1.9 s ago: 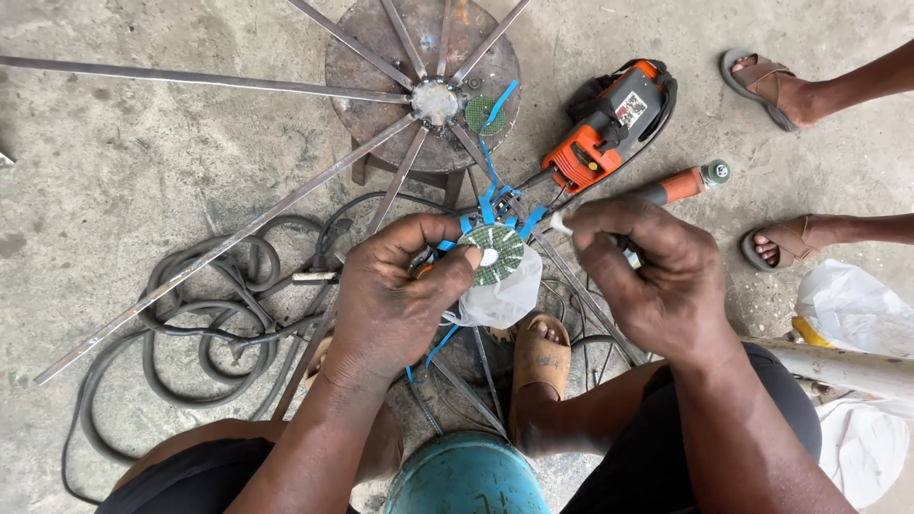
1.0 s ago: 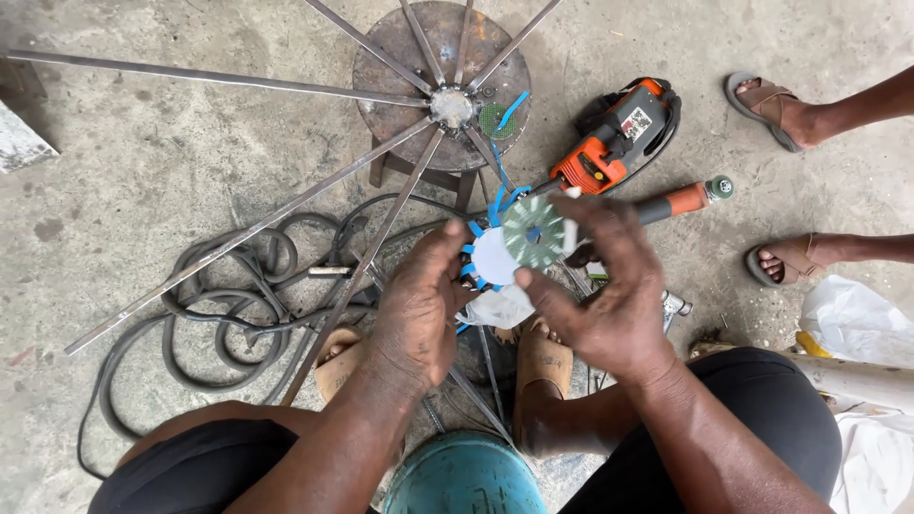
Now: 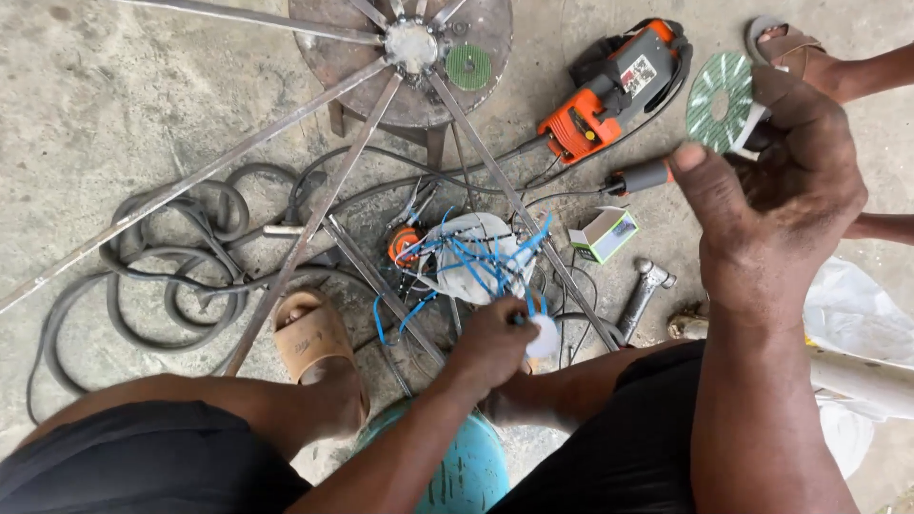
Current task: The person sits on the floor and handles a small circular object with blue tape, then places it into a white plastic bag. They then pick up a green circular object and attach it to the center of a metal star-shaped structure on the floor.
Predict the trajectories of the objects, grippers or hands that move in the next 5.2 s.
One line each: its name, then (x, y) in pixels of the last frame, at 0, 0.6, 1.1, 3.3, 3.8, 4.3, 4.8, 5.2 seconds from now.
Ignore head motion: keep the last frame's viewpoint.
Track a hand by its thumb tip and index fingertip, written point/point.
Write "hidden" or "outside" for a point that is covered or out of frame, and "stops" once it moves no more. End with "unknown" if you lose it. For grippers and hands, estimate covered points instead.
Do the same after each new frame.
green grinding disc with white radial marks: (720, 103) (707, 130) (451, 335) hidden hidden hidden hidden hidden
blue LED strips with white round hub: (500, 278) (386, 270) (253, 155) hidden hidden (647, 286) (370, 303) (403, 305)
white plastic bag: (481, 257) (481, 257) (481, 257) (481, 257) (474, 255) (431, 296) (300, 234) (303, 239)
left hand: (537, 328)/(537, 322) (362, 260)/(377, 218) (193, 111)/(172, 69) (404, 225)/(405, 238) (439, 250)/(438, 252) (443, 244)/(451, 206) (372, 245)/(426, 215) (362, 293)/(417, 281)
right hand: (684, 150)/(755, 90) (671, 150)/(727, 104) (456, 355)/(455, 315) unknown

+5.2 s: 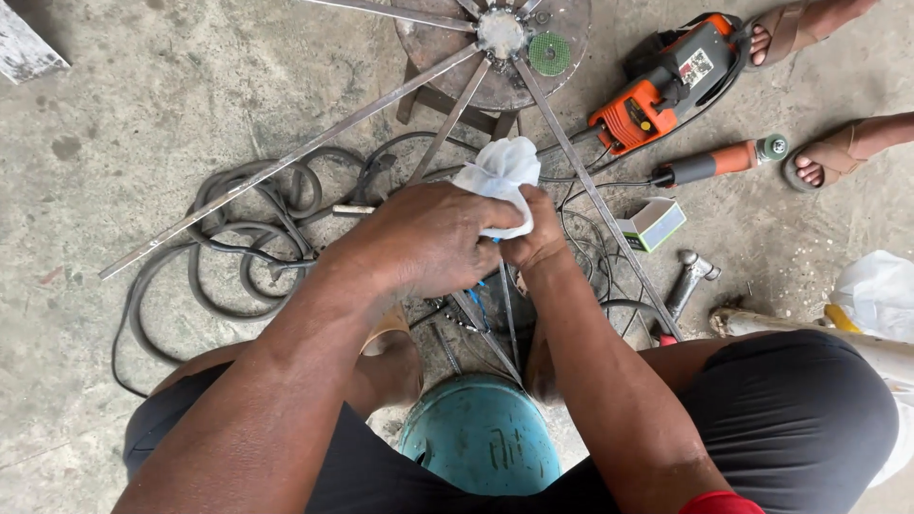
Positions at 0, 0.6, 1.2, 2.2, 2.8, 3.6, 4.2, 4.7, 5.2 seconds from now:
blue LED strips with white round hub: (483, 278) (517, 261) (487, 292) (475, 260) (485, 231) (449, 188) (478, 220) (477, 233) (517, 305)
white plastic bag: (500, 178) (543, 204) (530, 209) (483, 183) (485, 182) (467, 189) (449, 187) (448, 206) (507, 188)
left hand: (490, 248)/(531, 242) (502, 253)/(530, 240) (511, 225)/(520, 241) (486, 170)/(480, 129) (472, 150)/(489, 116) (526, 264)/(525, 265) (458, 140)/(473, 101) (485, 153)/(516, 106) (560, 249)/(574, 187)
right hand: (508, 185)/(494, 154) (557, 192)/(536, 177) (489, 213)/(494, 221) (478, 270)/(488, 252) (493, 266)/(501, 256) (469, 224)/(476, 188) (546, 234)/(581, 202) (498, 264)/(485, 252) (504, 234)/(522, 238)

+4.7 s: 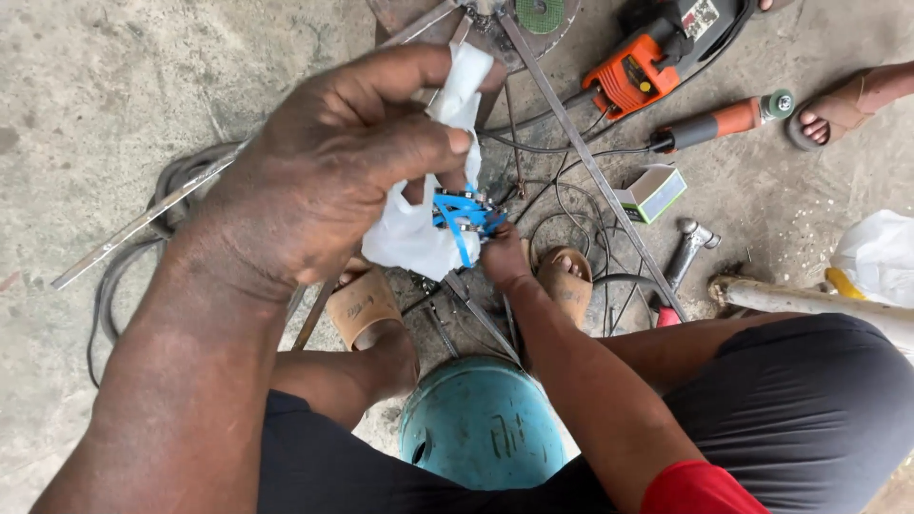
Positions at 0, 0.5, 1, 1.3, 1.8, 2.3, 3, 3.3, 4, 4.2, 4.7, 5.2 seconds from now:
blue LED strips with white round hub: (464, 217) (511, 299) (499, 271) (489, 246) (465, 209) (470, 191) outside outside outside outside outside outside
white plastic bag: (421, 214) (494, 172) (463, 286) (439, 253) (366, 311) (353, 231) outside outside outside outside outside outside
left hand: (466, 140)/(501, 77) (558, 246)/(571, 169) (493, 217)/(531, 154) (485, 185)/(513, 117) (400, 231)/(482, 89) (333, 140)/(367, 11) outside outside outside outside outside outside
right hand: (489, 243)/(475, 232) (493, 222)/(514, 225) (482, 254)/(460, 232) (506, 218)/(497, 168) (443, 214)/(469, 170) (551, 237)/(552, 235) outside outside outside/(409, 436) outside/(439, 457) outside outside

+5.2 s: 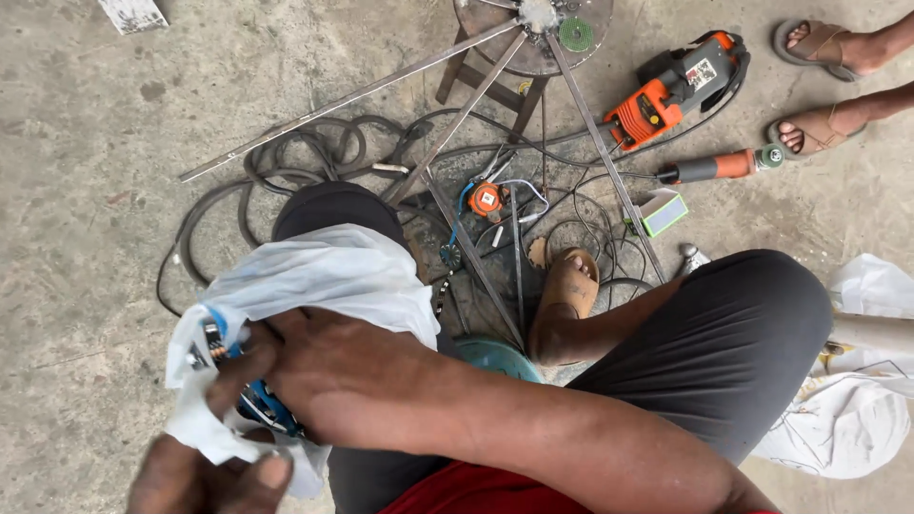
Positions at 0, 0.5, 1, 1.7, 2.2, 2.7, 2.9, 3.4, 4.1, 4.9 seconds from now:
blue LED strips with white round hub: (250, 378) (267, 327) (298, 334) (300, 332) (319, 316) (312, 309) (310, 309) (275, 308) (316, 306) hidden
white plastic bag: (307, 300) (302, 304) (320, 306) (298, 342) (326, 308) (342, 309) (338, 310) (307, 306) (326, 312) (333, 316)
left hand: (289, 464)/(255, 362) (247, 385)/(170, 298) (235, 399)/(126, 298) (272, 467)/(188, 346) (304, 343)/(251, 292) (275, 329)/(199, 274) (273, 328)/(192, 270) (314, 434)/(186, 301) (187, 342)/(81, 302) (233, 358)/(135, 259)
right hand: (279, 395)/(250, 357) (340, 370)/(296, 349) (415, 369)/(427, 349) (291, 363)/(249, 323) (365, 334)/(330, 267) (484, 333)/(481, 327) (531, 357)/(518, 338) (254, 369)/(306, 357) (474, 325)/(460, 285) unknown

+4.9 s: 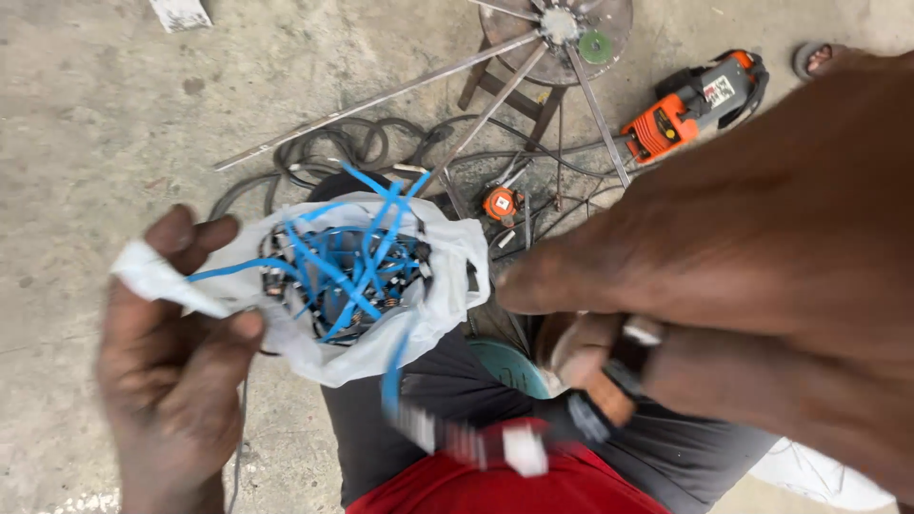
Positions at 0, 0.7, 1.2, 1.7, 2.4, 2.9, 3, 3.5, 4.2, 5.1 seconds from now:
blue LED strips with white round hub: hidden hidden (312, 307) (360, 277) (404, 269) (396, 261) (394, 257) (444, 165) (513, 189) (379, 89)
white plastic bag: (350, 288) (404, 258) (321, 290) (389, 265) (398, 276) (378, 272) (371, 270) (414, 242) (501, 195) (386, 106)
left hand: (258, 317)/(180, 219) (316, 267)/(284, 186) (222, 358)/(174, 269) (313, 339)/(325, 283) (403, 303)/(372, 282) (403, 274)/(387, 258) (402, 269)/(387, 254) (368, 132)/(378, 91) (513, 132)/(530, 129) unknown

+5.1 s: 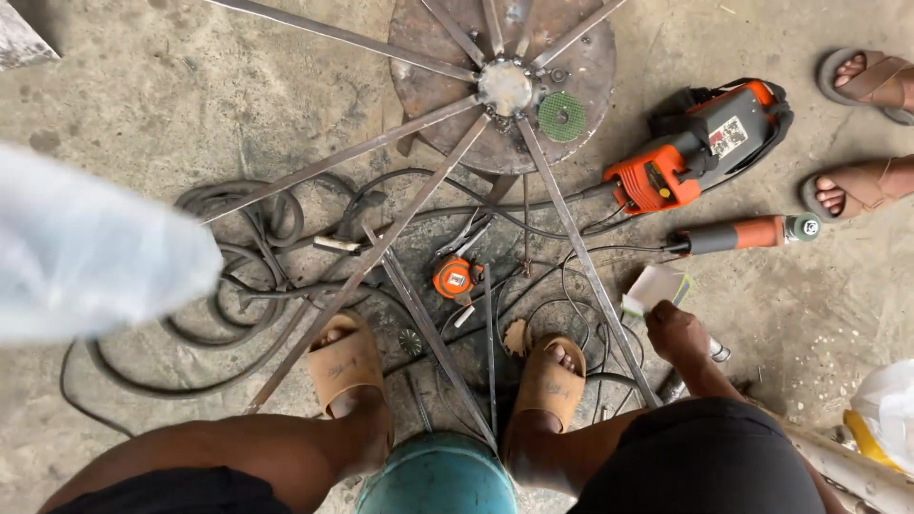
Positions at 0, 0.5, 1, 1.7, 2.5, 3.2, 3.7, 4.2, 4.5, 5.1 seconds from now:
green grinding disc with white radial marks: (410, 343) (410, 343) (410, 343) (410, 343) (410, 343) (410, 343) (410, 343) (394, 354) (425, 344) (527, 277)
blue LED strips with white round hub: (252, 186) (212, 115) (163, 175) hidden hidden hidden hidden hidden hidden hidden
white plastic bag: (295, 163) (236, 104) (254, 144) (174, 179) (239, 163) stops
small green and white cardboard box: (656, 291) (712, 201) (172, 138) (190, 208) hidden hidden hidden hidden hidden hidden
right hand: (645, 316)/(650, 313) (767, 246)/(763, 259) (223, 142)/(236, 155) (433, 330)/(436, 341) (424, 356)/(413, 337) (416, 362)/(410, 332) (417, 364)/(413, 339) (413, 365)/(412, 341) (450, 365)/(442, 321) (522, 339)/(549, 247)

